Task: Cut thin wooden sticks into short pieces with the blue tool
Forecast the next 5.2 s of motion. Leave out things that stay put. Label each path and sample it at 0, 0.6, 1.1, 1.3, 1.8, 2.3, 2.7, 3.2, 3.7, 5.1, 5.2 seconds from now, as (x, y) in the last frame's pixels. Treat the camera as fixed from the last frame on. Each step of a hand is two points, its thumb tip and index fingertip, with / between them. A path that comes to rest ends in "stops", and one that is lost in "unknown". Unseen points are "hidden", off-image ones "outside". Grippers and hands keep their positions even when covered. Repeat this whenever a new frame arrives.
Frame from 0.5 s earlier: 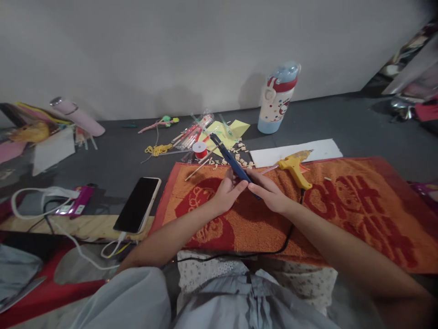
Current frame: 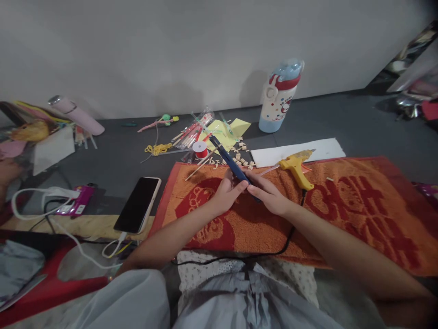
thin wooden stick: (198, 168) (198, 168) (198, 168) (198, 168) (208, 160) (208, 160) (204, 165) (204, 158) (208, 161) stops
left hand: (248, 182)/(246, 171) (248, 179)/(240, 175) (248, 177)/(240, 174) (244, 175)/(239, 169) (212, 159)/(212, 158) (211, 162)/(210, 170) (215, 161)/(215, 160) (217, 162)/(214, 152) (219, 159)/(214, 160) (215, 161)/(214, 161) (215, 160)/(214, 161)

